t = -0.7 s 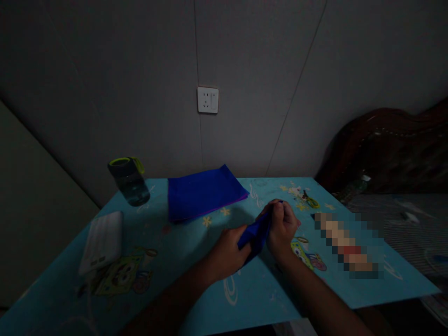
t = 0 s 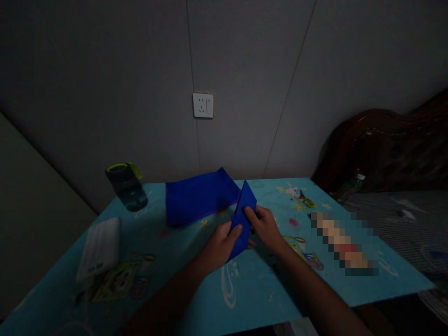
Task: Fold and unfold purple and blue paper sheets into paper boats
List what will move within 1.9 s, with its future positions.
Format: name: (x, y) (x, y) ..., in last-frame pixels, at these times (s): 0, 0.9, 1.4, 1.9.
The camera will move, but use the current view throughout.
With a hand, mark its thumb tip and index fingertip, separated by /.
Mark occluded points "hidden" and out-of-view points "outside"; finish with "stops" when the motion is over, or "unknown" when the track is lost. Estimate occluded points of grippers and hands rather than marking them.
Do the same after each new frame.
folded blue paper: (242, 218) (248, 208) (248, 205) (253, 209)
left hand: (246, 226)/(250, 232) (249, 233)/(249, 246) (252, 236)/(252, 247) (253, 241)/(253, 253)
right hand: (246, 207)/(246, 219) (261, 196)/(254, 209) (246, 207)/(239, 214) (260, 197)/(253, 205)

